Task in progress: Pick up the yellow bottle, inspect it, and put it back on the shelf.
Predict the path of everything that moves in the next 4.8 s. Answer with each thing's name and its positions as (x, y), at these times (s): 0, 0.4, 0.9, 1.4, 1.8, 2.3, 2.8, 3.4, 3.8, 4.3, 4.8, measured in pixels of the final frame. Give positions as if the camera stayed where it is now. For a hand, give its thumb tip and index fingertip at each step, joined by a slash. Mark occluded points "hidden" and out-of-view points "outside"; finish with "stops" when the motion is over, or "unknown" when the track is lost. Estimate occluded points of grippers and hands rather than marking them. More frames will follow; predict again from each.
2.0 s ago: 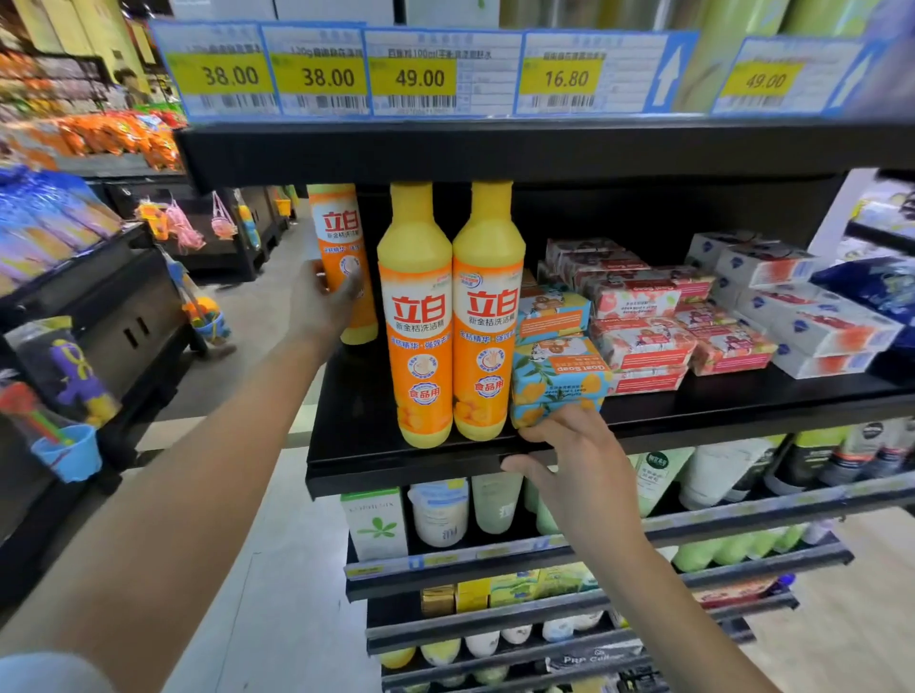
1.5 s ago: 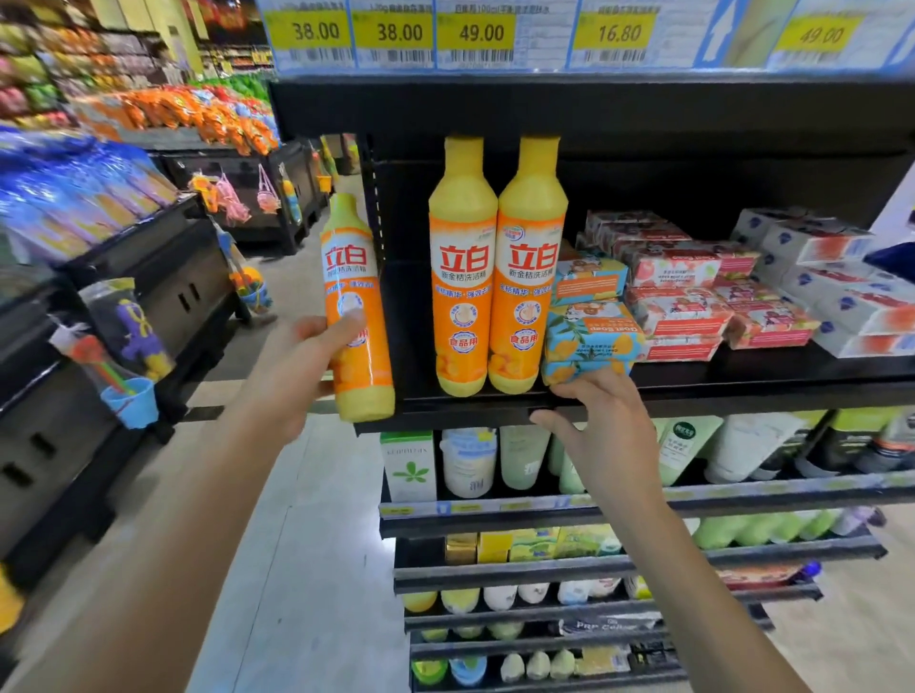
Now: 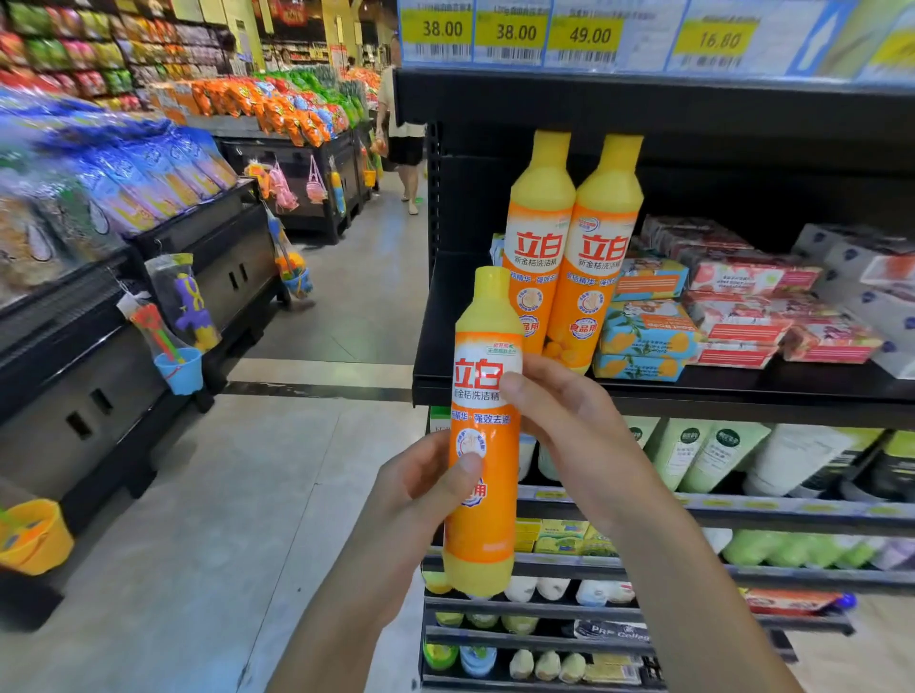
yellow dish soap bottle with orange label: (485, 432) (477, 429) (459, 411) (458, 412) (457, 411) (503, 396) (638, 345) (741, 388) (857, 425) (827, 429) (724, 397)
left hand: (483, 456)/(483, 432) (473, 458)/(481, 429) (511, 490)/(462, 424) (495, 468)/(484, 431) (471, 459)/(493, 437) (512, 480)/(512, 440) (568, 473)/(519, 420) (571, 467)/(558, 436) (630, 495)/(551, 423) (592, 480)/(541, 421) (558, 456)/(518, 406)
right hand: (507, 380)/(490, 359) (501, 382)/(484, 360) (480, 389)/(495, 351) (505, 356)/(482, 342) (497, 352)/(472, 348) (509, 384)/(506, 348) (554, 372)/(549, 332) (575, 384)/(561, 345) (574, 395)/(587, 340) (585, 392)/(570, 350) (533, 392)/(538, 335)

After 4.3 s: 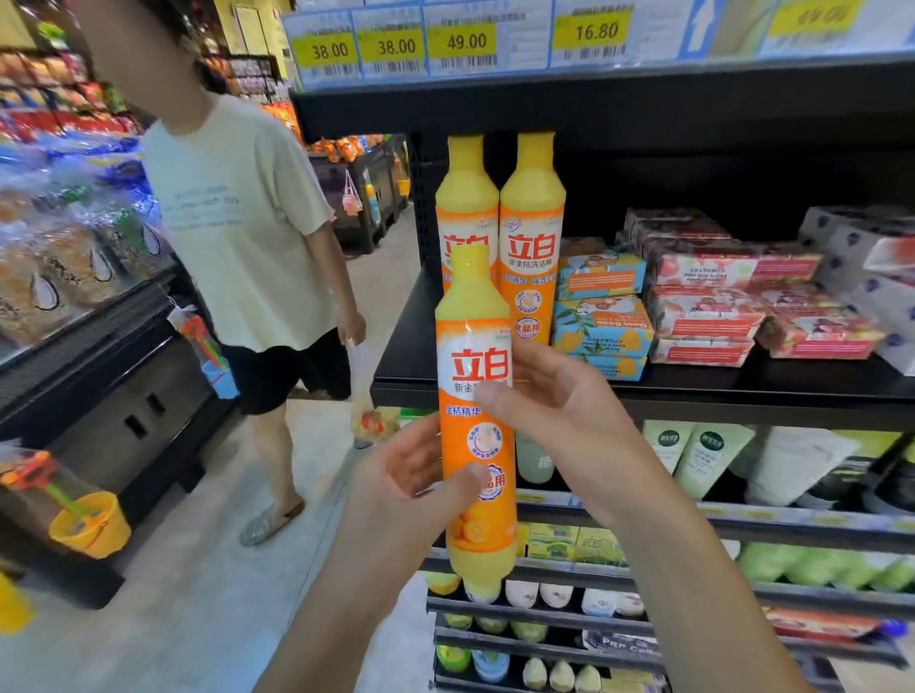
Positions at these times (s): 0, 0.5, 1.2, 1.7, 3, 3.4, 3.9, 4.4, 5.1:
yellow dish soap bottle with orange label: (478, 417) (327, 377) (283, 318) (350, 242) (395, 210) (405, 203) stops
yellow dish soap bottle with orange label: (466, 229) (466, 229) (466, 229) (466, 229) (466, 229) (466, 229) (459, 253) (440, 265) (384, 268)
yellow dish soap bottle with orange label: (530, 247) (530, 247) (530, 247) (530, 247) (530, 247) (530, 247) (530, 247) (527, 259) (499, 293)
left hand: (494, 478)/(467, 420) (463, 453)/(436, 404) (390, 345)/(379, 332) (411, 283)/(393, 267) (439, 273)/(414, 252) (436, 274)/(404, 252) (476, 298)/(458, 253) (456, 302)/(445, 268) (410, 289)/(399, 274)
right hand: (479, 390)/(476, 349) (427, 390)/(454, 335) (490, 419)/(510, 382) (506, 415)/(518, 390) (513, 399)/(557, 383) (513, 397)/(555, 385) (518, 402)/(556, 385) (522, 308)/(573, 260) (480, 287)/(496, 269)

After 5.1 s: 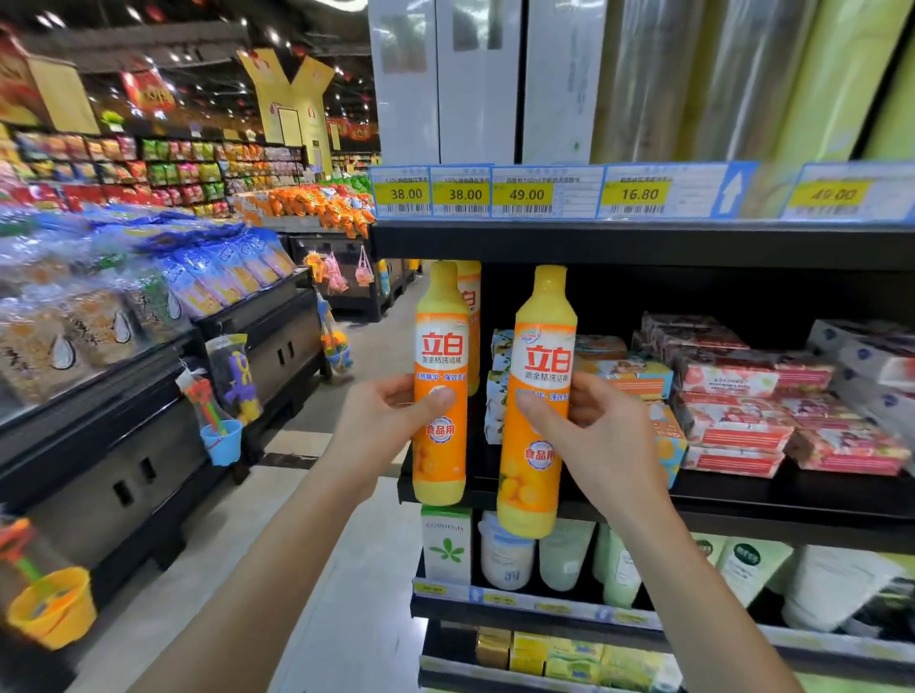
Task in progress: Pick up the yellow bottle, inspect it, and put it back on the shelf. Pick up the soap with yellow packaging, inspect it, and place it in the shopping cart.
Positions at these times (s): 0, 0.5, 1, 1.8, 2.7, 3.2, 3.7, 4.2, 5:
yellow dish soap bottle with orange label: (440, 381) (450, 353) (453, 351) (473, 333) stops
yellow dish soap bottle with orange label: (539, 402) (528, 439) (530, 448) (508, 431) (449, 365) (445, 358) stops
soap bar in white and yellow floral wrapper: (496, 393) (496, 393) (496, 393) (496, 393) (496, 393) (496, 393) (520, 397) (523, 397) (534, 466)
left hand: (450, 390)/(438, 373) (457, 370)/(447, 343) (458, 410)/(432, 370) (439, 453)/(423, 410) (432, 495)/(415, 443) (430, 496)/(415, 443) (431, 497)/(414, 444) (431, 498)/(416, 444) (441, 482)/(433, 458)
right hand: (523, 396)/(536, 378) (514, 430)/(528, 408) (516, 442)/(533, 419) (492, 427)/(513, 402) (423, 396)/(466, 344) (428, 400)/(464, 344) (516, 413)/(512, 347) (523, 429)/(536, 383) (531, 511)/(528, 422)

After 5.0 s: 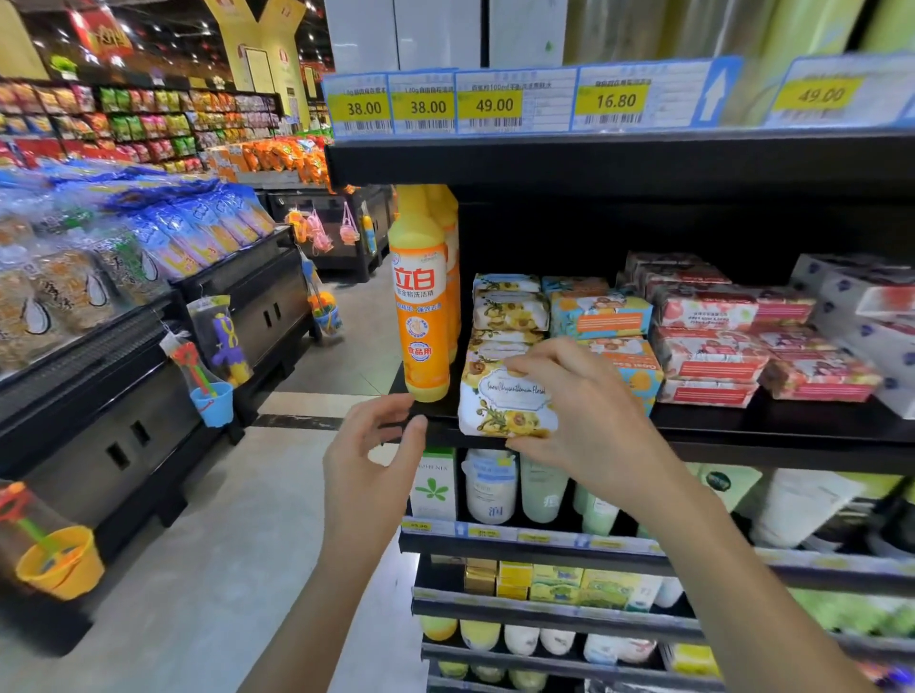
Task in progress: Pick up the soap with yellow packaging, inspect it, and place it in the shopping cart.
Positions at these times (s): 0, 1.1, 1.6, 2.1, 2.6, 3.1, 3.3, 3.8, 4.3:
soap bar in white and yellow floral wrapper: (509, 399) (543, 463) (549, 468) (544, 467) (542, 468) (545, 475) stops
left hand: (418, 420)/(410, 397) (518, 473)/(513, 437) (522, 457)/(516, 452) (521, 472)/(512, 447) (531, 475)/(498, 432) (513, 472)/(523, 455) (519, 483)/(523, 456) (524, 501)/(516, 456) (532, 505)/(522, 458)
right hand: (508, 444)/(505, 359) (570, 468)/(561, 438) (568, 499)/(578, 440) (571, 472)/(565, 442) (568, 475)/(560, 452) (567, 518)/(580, 434) (564, 519)/(576, 429) (581, 484)/(563, 456) (574, 503)/(571, 453)

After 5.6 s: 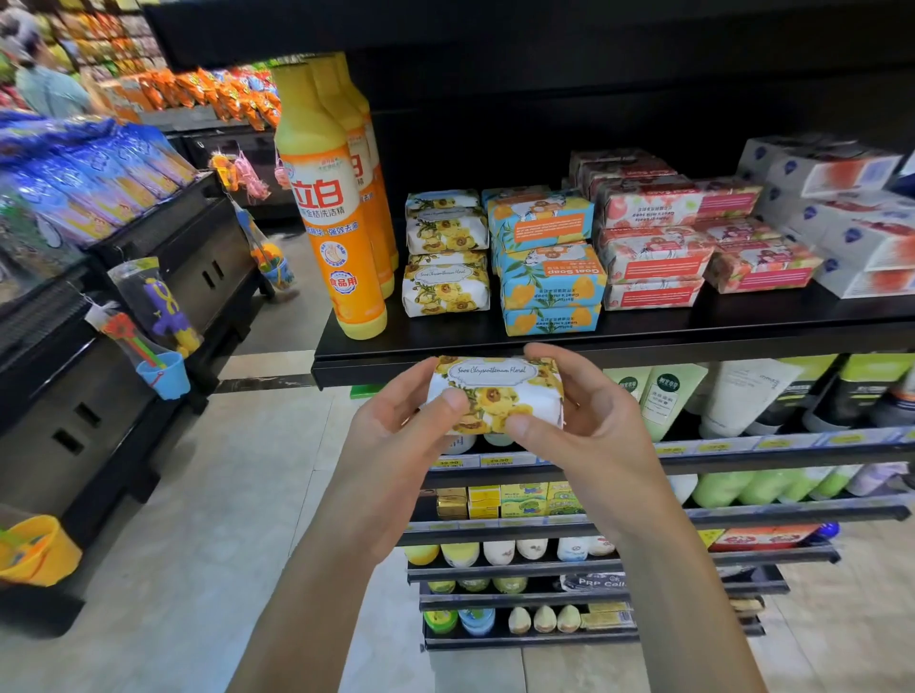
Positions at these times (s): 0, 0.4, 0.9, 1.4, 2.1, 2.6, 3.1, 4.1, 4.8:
soap bar in white and yellow floral wrapper: (496, 394) (498, 389) (518, 339) (560, 243) (550, 244) (542, 244) stops
soap bar in white and yellow floral wrapper: (446, 290) (446, 290) (446, 290) (446, 290) (446, 290) (440, 290) (433, 279) (445, 364) (475, 377)
left hand: (478, 389)/(448, 364) (462, 397)/(465, 378) (483, 358)/(470, 324) (449, 369)/(433, 318) (403, 378)/(389, 342) (403, 376)/(388, 337) (403, 375)/(389, 337) (411, 376)/(425, 351) (448, 379)/(451, 368)
right hand: (512, 425)/(525, 355) (509, 437)/(522, 349) (503, 388)/(516, 296) (545, 276)/(558, 205) (447, 288)/(432, 218) (442, 312)/(446, 259) (441, 300)/(434, 251) (460, 382)/(486, 301) (499, 405)/(504, 351)

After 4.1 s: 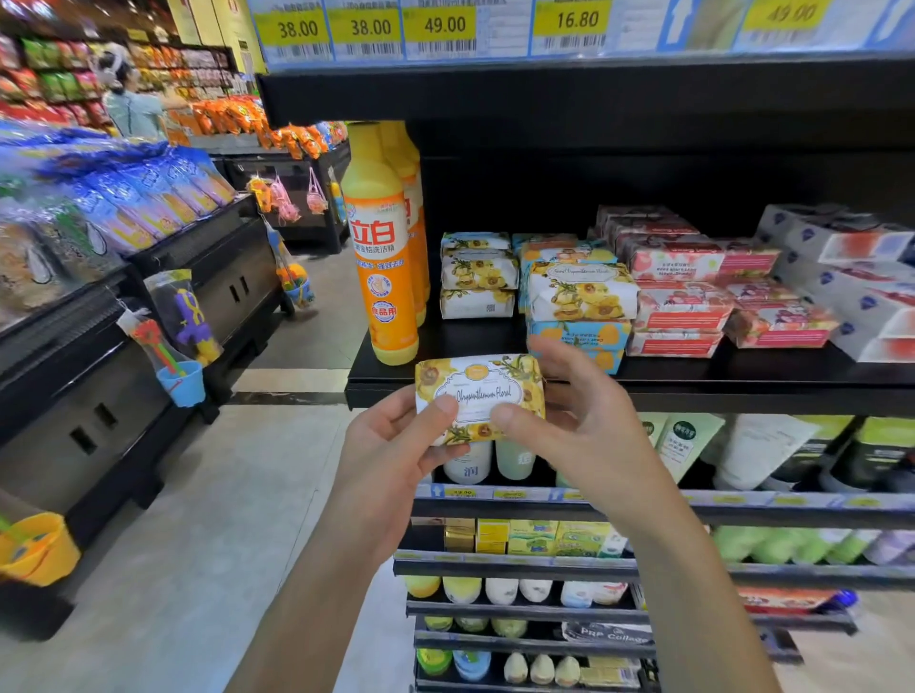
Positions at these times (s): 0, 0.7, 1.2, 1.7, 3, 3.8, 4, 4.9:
soap bar in white and yellow floral wrapper: (479, 397) (505, 411) (505, 416) (509, 424) (517, 432) (517, 442) (520, 441) (543, 411)
left hand: (447, 406)/(458, 382) (482, 411)/(480, 401) (492, 417)/(472, 391) (489, 439)/(470, 377) (491, 433)/(487, 404) (507, 452)/(480, 403) (505, 460)/(474, 391) (523, 421)/(506, 379)
right hand: (494, 415)/(519, 341) (526, 440)/(532, 389) (522, 430)/(527, 385) (521, 443)/(529, 394) (524, 461)/(537, 410) (527, 450)/(526, 415) (517, 464)/(537, 407) (526, 452)/(543, 366)

